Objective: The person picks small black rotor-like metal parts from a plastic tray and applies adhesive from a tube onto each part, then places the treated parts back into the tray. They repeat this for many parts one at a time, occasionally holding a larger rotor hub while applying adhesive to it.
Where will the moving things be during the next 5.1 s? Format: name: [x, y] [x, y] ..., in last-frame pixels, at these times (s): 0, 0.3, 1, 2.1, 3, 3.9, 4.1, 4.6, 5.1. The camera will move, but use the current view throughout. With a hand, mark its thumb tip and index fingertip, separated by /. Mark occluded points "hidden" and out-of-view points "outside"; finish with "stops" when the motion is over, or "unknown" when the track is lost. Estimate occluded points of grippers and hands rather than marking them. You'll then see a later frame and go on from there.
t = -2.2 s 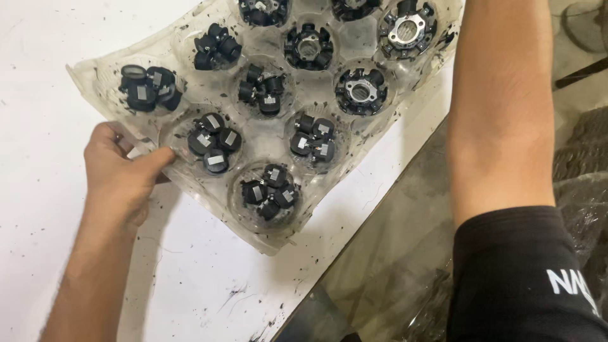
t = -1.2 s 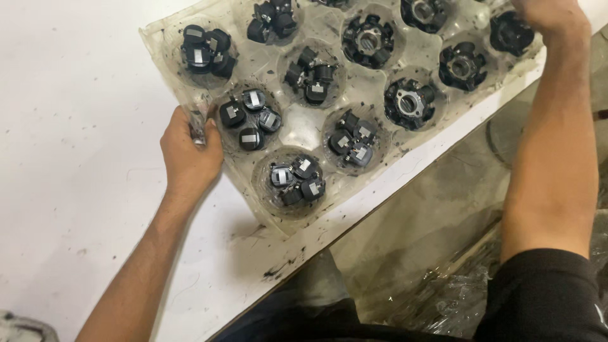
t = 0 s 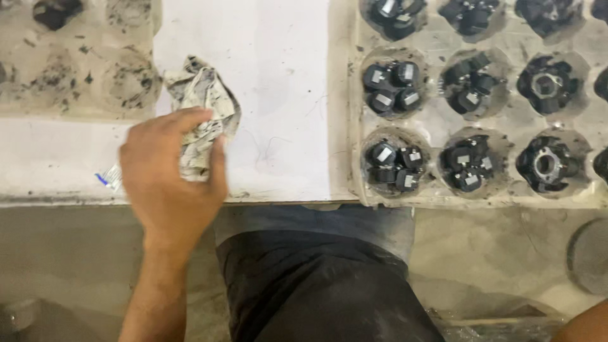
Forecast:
white and blue adhesive tube: [110, 178] [118, 164] [353, 214] [425, 223] [405, 229] [401, 236] [401, 239] [421, 237] [400, 250]
small black coil part: [382, 154] [382, 154] [382, 154] [322, 171] [338, 199] [329, 206] [326, 210] [316, 188] [327, 197]
left hand: [224, 135]/[211, 119] [141, 165]/[113, 148] [354, 224]/[326, 195] [342, 193]/[326, 150] [338, 208]/[355, 186] [324, 209]/[355, 196] [322, 210]/[356, 195] [330, 203]/[328, 169] [334, 208]/[338, 174]

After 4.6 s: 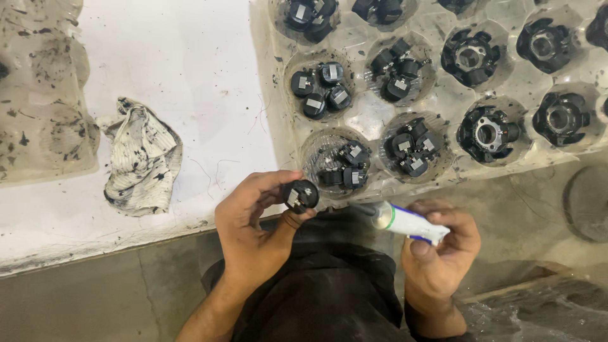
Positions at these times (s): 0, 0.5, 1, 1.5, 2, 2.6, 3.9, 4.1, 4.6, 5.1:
white and blue adhesive tube: [404, 222] [387, 239] [385, 242] [386, 241] [429, 223] [514, 210] [397, 238] [395, 239] [386, 238] [388, 239]
small black coil part: [301, 195] [307, 203] [313, 205] [312, 203] [310, 174] hidden [317, 152] stops
small black coil part: [331, 178] [331, 178] [331, 178] [331, 178] [331, 178] [331, 178] [308, 200] [306, 197] [312, 201] [313, 200]
left hand: [309, 207]/[298, 175] [312, 212]/[306, 177] [320, 216]/[311, 180] [321, 217]/[313, 182] [318, 182]/[307, 142] [306, 164]/[310, 150] [317, 213]/[296, 167] [311, 209]/[300, 174] [316, 215]/[308, 180] [323, 218]/[312, 179]
right hand: [422, 243]/[433, 220] [391, 254]/[419, 246] [401, 249]/[417, 250] [400, 245]/[419, 249] [440, 243]/[468, 231] [534, 232]/[539, 208] [404, 263]/[435, 246] [405, 259]/[434, 249] [396, 248]/[422, 253] [398, 249]/[422, 255]

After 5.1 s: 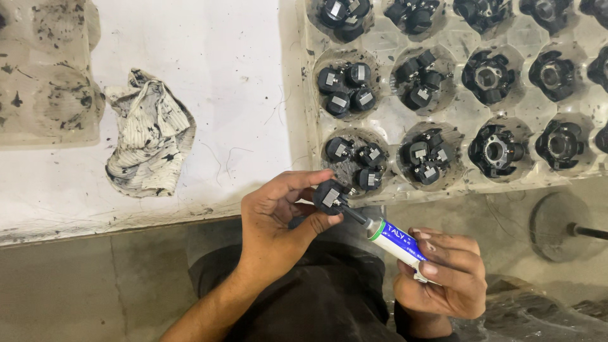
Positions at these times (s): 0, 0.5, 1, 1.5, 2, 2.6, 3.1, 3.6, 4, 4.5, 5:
white and blue adhesive tube: [395, 241] [393, 242] [403, 240] [400, 242] [487, 237] [491, 233] [487, 231] [456, 225] [461, 234] [408, 208] [393, 228]
small black coil part: [330, 197] [336, 199] [345, 216] [339, 218] [332, 173] [332, 180] hidden hidden hidden [348, 186] [348, 186]
small black coil part: [371, 156] [371, 156] [371, 156] [371, 156] [371, 156] [371, 156] [371, 156] [370, 172] [369, 186] [310, 204] [287, 198]
left hand: [336, 216]/[330, 175] [340, 222]/[334, 181] [339, 234]/[345, 201] [329, 221]/[346, 199] [340, 194]/[328, 167] [343, 203]/[310, 191] [369, 164]/[351, 150] [363, 164]/[359, 139] [365, 190]/[364, 165] [320, 220]/[305, 173] [314, 211]/[298, 175]
right hand: [405, 252]/[429, 259] [407, 249]/[431, 256] [421, 254]/[444, 260] [413, 250]/[438, 258] [501, 258]/[527, 261] [510, 252]/[534, 250] [504, 252]/[529, 251] [473, 245]/[491, 242] [481, 251]/[494, 240] [416, 234]/[433, 218] [402, 248]/[425, 235]

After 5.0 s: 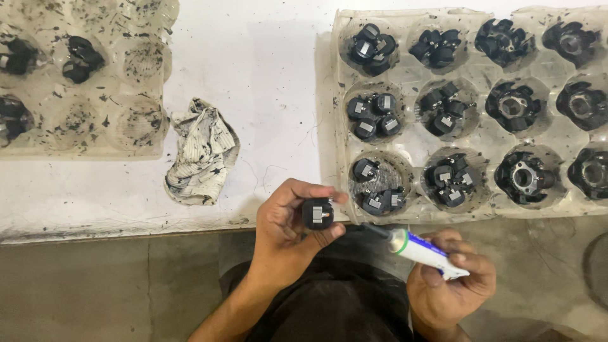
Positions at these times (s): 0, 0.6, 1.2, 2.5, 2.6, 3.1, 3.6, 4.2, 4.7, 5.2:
white and blue adhesive tube: [420, 251] [407, 263] [407, 264] [419, 265] [419, 264] [417, 264] [490, 269] [497, 285] [488, 287] [482, 280]
small black coil part: [318, 213] [338, 214] [344, 218] [363, 235] [363, 235] [360, 234] [364, 185] hidden hidden hidden
left hand: [342, 227]/[329, 193] [344, 231]/[339, 192] [351, 238]/[346, 196] [360, 251]/[363, 217] [358, 251]/[363, 218] [346, 245]/[360, 223] [370, 202]/[370, 168] [383, 151]/[395, 158] [381, 172]/[380, 169] [382, 182]/[380, 176]
right hand: [429, 271]/[454, 260] [421, 275]/[444, 279] [416, 273]/[440, 282] [433, 273]/[461, 284] [431, 274]/[460, 286] [431, 277]/[454, 284] [496, 288]/[530, 294] [509, 301]/[543, 310] [503, 303]/[530, 308] [499, 297]/[525, 301]

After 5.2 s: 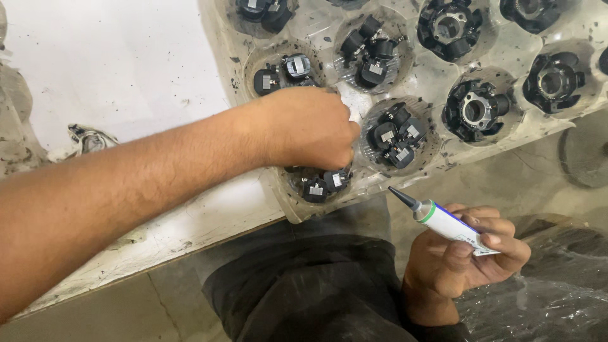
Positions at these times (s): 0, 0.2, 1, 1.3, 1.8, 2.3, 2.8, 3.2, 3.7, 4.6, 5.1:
white and blue adhesive tube: [448, 225] [449, 223] [457, 226] [413, 221] [379, 247] [374, 248] [374, 246] [378, 250] [381, 242] [378, 241] [422, 236]
small black coil part: [336, 179] [344, 171] [373, 139] [266, 196] [285, 226] [288, 218] [294, 217] [293, 218] [301, 219] [310, 226] [304, 219]
left hand: [325, 150]/[321, 143] [327, 158]/[331, 157] [357, 149]/[356, 138] [257, 169]/[265, 155] [300, 243]/[276, 207] [294, 230]/[280, 193] [305, 232]/[287, 191] [303, 231]/[287, 190] [309, 239]/[299, 197] [306, 245]/[318, 207] [319, 221]/[307, 176]
right hand: [467, 240]/[493, 237] [465, 241]/[493, 236] [473, 242]/[499, 232] [427, 240]/[447, 228] [389, 265]/[418, 254] [380, 258]/[409, 262] [379, 258]/[400, 265] [383, 261]/[402, 269] [399, 255]/[426, 255] [394, 252]/[418, 256] [437, 254]/[469, 248]

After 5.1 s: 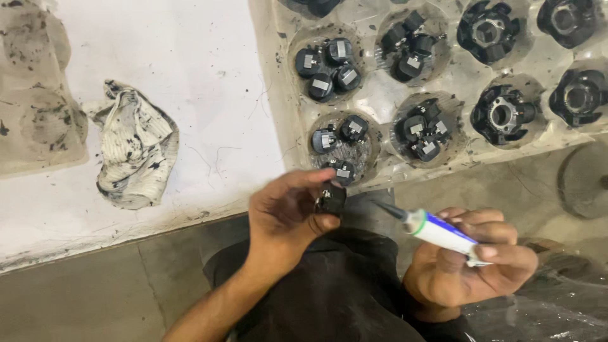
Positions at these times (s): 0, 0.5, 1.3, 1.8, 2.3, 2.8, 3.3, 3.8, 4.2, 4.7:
white and blue adhesive tube: [438, 232] [506, 232] [489, 227] [487, 225] [498, 221] [500, 224] [430, 220] [418, 234] [409, 234] [410, 233]
small black coil part: [331, 199] [374, 162] [365, 159] stops
small black coil part: [414, 127] [414, 127] [414, 127] [414, 127] [392, 146] [370, 166] [346, 187] [342, 191] [342, 193] [339, 189]
left hand: [341, 204]/[335, 160] [367, 180]/[356, 164] [350, 168]/[348, 145] [374, 117]/[365, 106] [400, 124]/[413, 110] [394, 135]/[412, 105] [361, 201]/[359, 150] [343, 204]/[344, 166] [341, 208]/[343, 167] [345, 209]/[341, 164]
right hand: [453, 249]/[483, 248] [522, 248]/[551, 249] [510, 244]/[541, 242] [510, 242]/[539, 241] [516, 239]/[512, 240] [484, 207]/[514, 240] [440, 237]/[465, 228] [428, 247]/[457, 249] [420, 241]/[447, 251] [417, 240]/[444, 252]

